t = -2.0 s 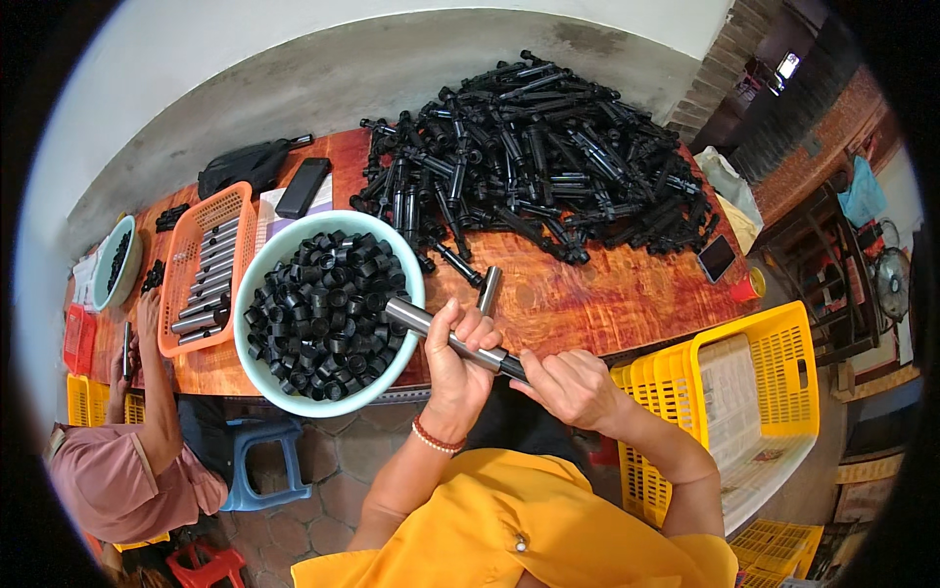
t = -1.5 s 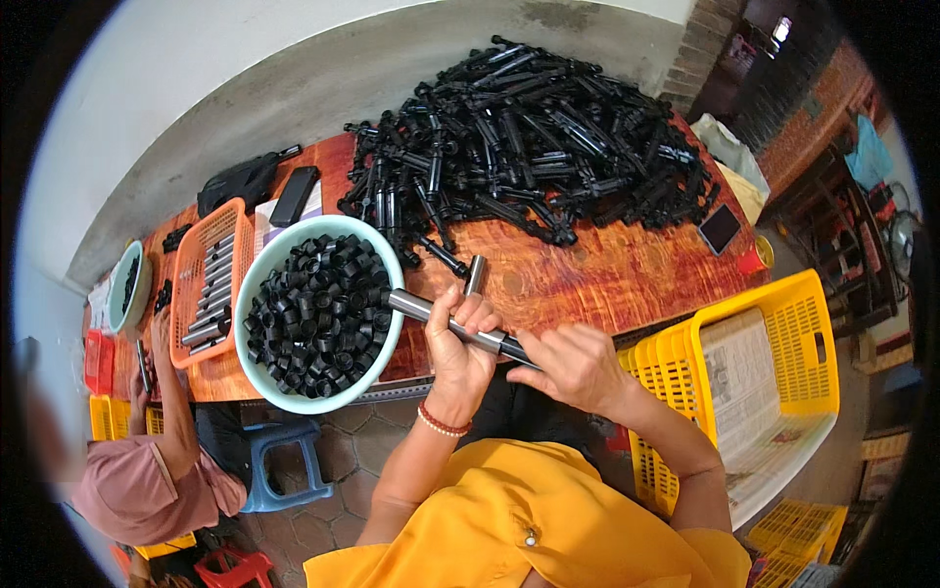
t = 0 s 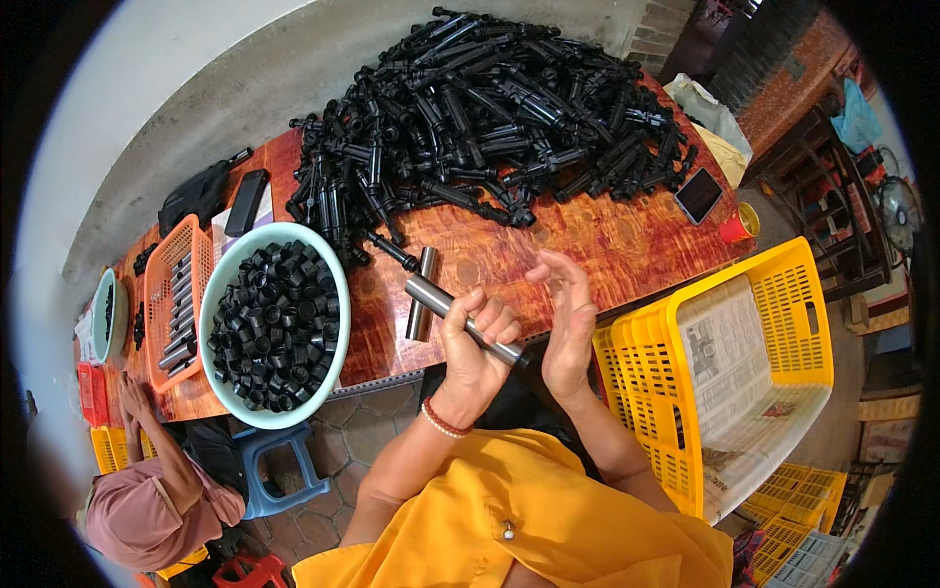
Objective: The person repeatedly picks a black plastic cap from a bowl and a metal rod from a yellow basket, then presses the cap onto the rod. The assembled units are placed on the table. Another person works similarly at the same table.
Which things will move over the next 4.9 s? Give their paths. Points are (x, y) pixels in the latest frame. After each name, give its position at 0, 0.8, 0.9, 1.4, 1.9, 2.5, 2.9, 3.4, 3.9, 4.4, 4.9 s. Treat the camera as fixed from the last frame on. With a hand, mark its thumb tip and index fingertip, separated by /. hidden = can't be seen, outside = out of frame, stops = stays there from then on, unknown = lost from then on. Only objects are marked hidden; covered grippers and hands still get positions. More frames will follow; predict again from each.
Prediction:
silver metal tube: (463, 320) (460, 318) (435, 325) (361, 411) (356, 414) (418, 379) (434, 375) (435, 382) (441, 412) (501, 311) hidden
black plastic insert rod: (523, 360) (517, 359) (489, 363) hidden hidden hidden hidden hidden hidden hidden hidden
black plastic cap: hidden hidden hidden hidden (332, 325) (393, 361) (419, 353) (439, 356) (443, 372) (511, 287) hidden
left hand: (475, 288)/(469, 317) (479, 291)/(477, 320) (457, 303)/(454, 329) (383, 393)/(380, 412) (379, 395)/(377, 414) (445, 379)/(438, 388) (459, 381)/(451, 388) (459, 387)/(448, 394) (472, 431)/(450, 431) (523, 311)/(514, 314) (524, 298)/(517, 299)
right hand: (592, 306)/(545, 255) (559, 311)/(530, 261) (539, 292)/(508, 255) (343, 336)/(337, 317) (333, 327)/(324, 314) (407, 368)/(398, 352) (432, 360)/(424, 345) (436, 370)/(419, 345) (451, 389)/(428, 366) (497, 319)/(474, 274) (434, 325)/(444, 312)

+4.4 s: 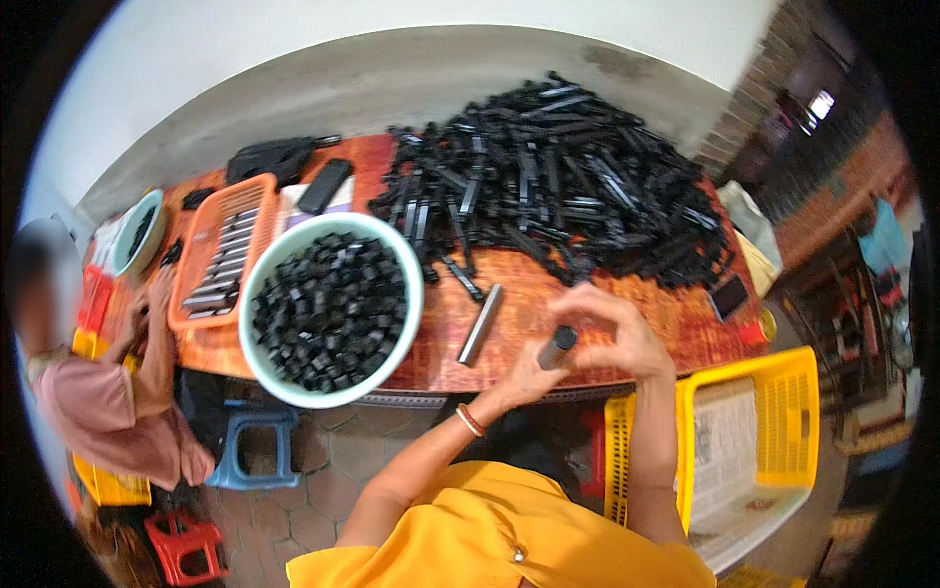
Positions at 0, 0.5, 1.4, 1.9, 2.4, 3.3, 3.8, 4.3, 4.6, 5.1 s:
silver metal tube: (551, 357) hidden hidden hidden hidden (444, 336) (210, 293) hidden hidden hidden
black plastic cap: (566, 338) hidden hidden hidden hidden (457, 306) hidden hidden hidden hidden
left hand: (570, 361)/(561, 362) (568, 352)/(561, 352) (570, 357)/(566, 352) (569, 364)/(563, 362) (577, 362)/(570, 360) (450, 359)/(438, 317) (224, 265)/(229, 255) (228, 232)/(231, 225) (360, 366)/(365, 360) (498, 566)/(511, 571)
right hand: (568, 356)/(557, 315) (498, 351)/(502, 344) (505, 317)/(515, 332) (501, 353)/(512, 349) (505, 325)/(535, 340) (615, 310)/(616, 300) (600, 364)/(601, 355) (596, 380)/(595, 380) (556, 364)/(555, 351) (584, 564)/(608, 542)

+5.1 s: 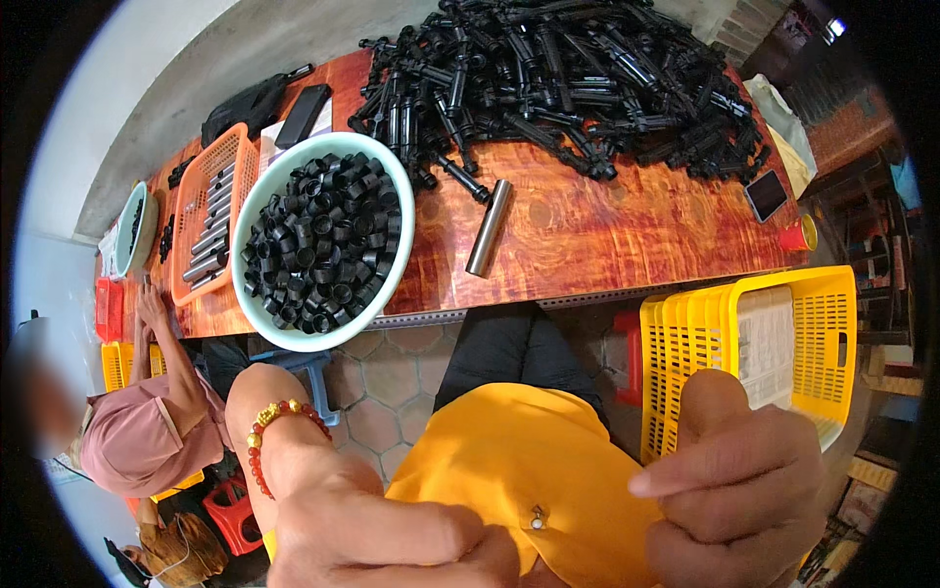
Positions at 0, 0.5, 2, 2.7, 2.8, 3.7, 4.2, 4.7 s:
left hand: (479, 584)/(499, 585) (556, 580)/(567, 567) (551, 575)/(526, 566) (582, 567)/(558, 562) (569, 564)/(549, 564) (557, 571)/(545, 576) outside/(536, 586) (535, 510)/(533, 497)
right hand: (597, 572)/(631, 546) (636, 551)/(652, 528) (638, 574)/(680, 554) (614, 565)/(640, 565) (622, 530)/(652, 528) (626, 584)/(659, 568) (626, 561)/(671, 552) (592, 484)/(615, 504)

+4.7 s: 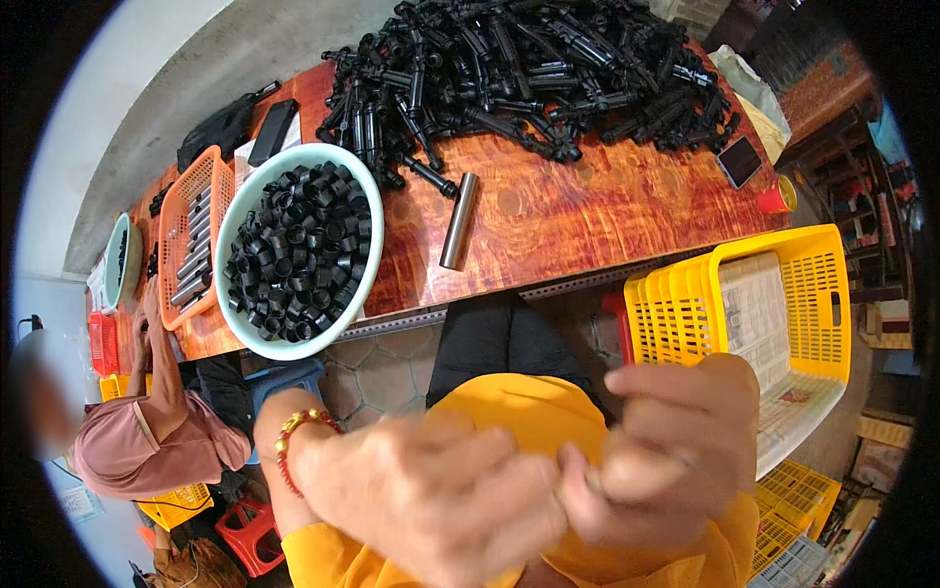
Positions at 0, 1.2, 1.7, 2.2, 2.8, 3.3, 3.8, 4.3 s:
silver metal tube: (458, 220) (475, 210) (449, 207) (452, 207) (447, 258) (448, 267) (439, 274) (455, 240)
black plastic insert rod: (429, 175) (429, 175) (429, 175) (429, 175) (429, 175) (468, 190) (476, 201) (521, 234)
left hand: (516, 484)/(511, 469) (472, 238)/(446, 208) (460, 226)/(434, 189) (461, 224)/(441, 201) (460, 269)/(448, 259) (458, 273)/(449, 258) (453, 278)/(445, 263) (465, 236)/(466, 220)
right hand: (573, 454)/(599, 471) (673, 281)/(662, 258) (755, 325)/(751, 328) (758, 289)/(761, 281) (478, 188)/(474, 163) (494, 217)/(495, 192) (482, 219)/(488, 192) (519, 240)/(512, 233)

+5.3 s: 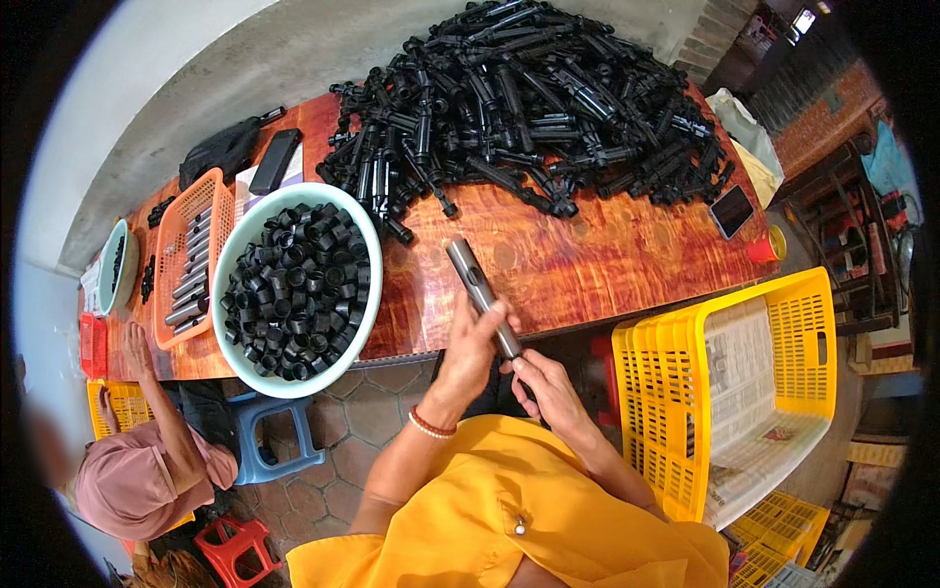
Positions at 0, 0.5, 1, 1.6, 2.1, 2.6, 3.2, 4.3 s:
silver metal tube: (483, 298) (487, 306) (484, 313) (480, 321) (455, 317) (440, 327) (444, 333) (459, 331)
black plastic insert rod: (527, 388) (537, 397) (527, 390) (527, 379) (525, 383) (513, 376) stops
left hand: (502, 301)/(496, 288) (506, 311)/(501, 300) (505, 317)/(500, 304) (495, 322)/(495, 312) (428, 284)/(462, 310) (451, 295)/(445, 330) (454, 301)/(447, 335) (468, 297)/(461, 331)
right hand: (517, 361)/(504, 373) (525, 365)/(506, 375) (525, 369)/(515, 386) (516, 371)/(517, 374) (511, 393)/(516, 376) (510, 392)/(519, 365) (510, 389)/(521, 359) (533, 364)/(536, 347)

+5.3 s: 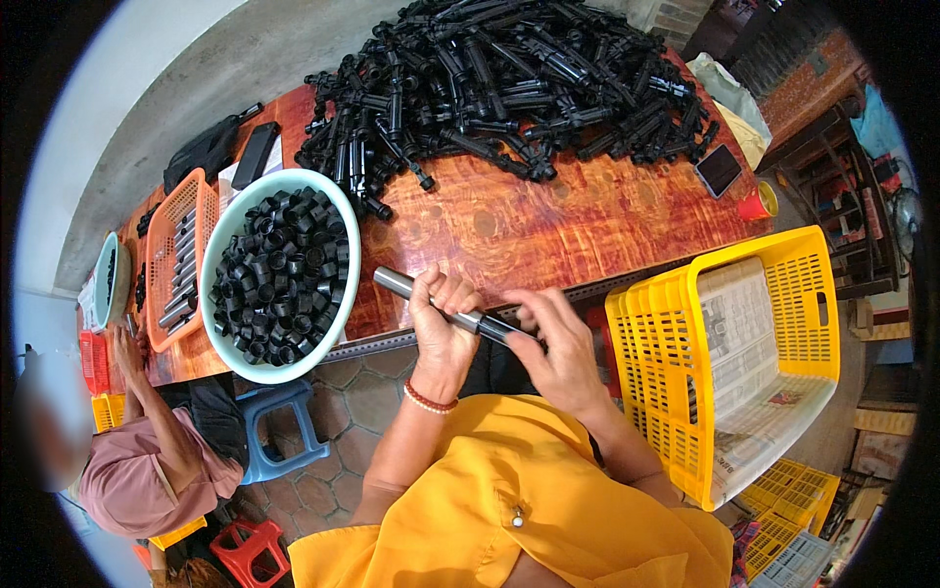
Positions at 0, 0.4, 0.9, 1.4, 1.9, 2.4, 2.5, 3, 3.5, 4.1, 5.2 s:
silver metal tube: (427, 298) (469, 303) (470, 303) (438, 294) (425, 287) (419, 292) (422, 294) (448, 295) (434, 268) (442, 267) (425, 275)
black plastic insert rod: (498, 331) (532, 350) (525, 344) (501, 335) (494, 325) (493, 325) (495, 328) (495, 342) hidden hidden hidden
left hand: (430, 264)/(428, 299) (477, 266)/(470, 300) (482, 266)/(471, 305) (459, 262)/(451, 299) (432, 253)/(431, 289) (429, 259)/(429, 295) (430, 261)/(431, 295) (455, 259)/(449, 296) (455, 254)/(440, 271) (456, 261)/(442, 247) (447, 260)/(434, 258)
right hand: (515, 333)/(519, 298) (590, 326)/(556, 260) (618, 320)/(589, 253) (593, 331)/(594, 249) (501, 331)/(518, 286) (479, 339)/(497, 318) (481, 341)/(497, 319) (509, 323)/(518, 233) (451, 214)/(445, 203) (287, 264)/(264, 272) (408, 266)/(395, 236)

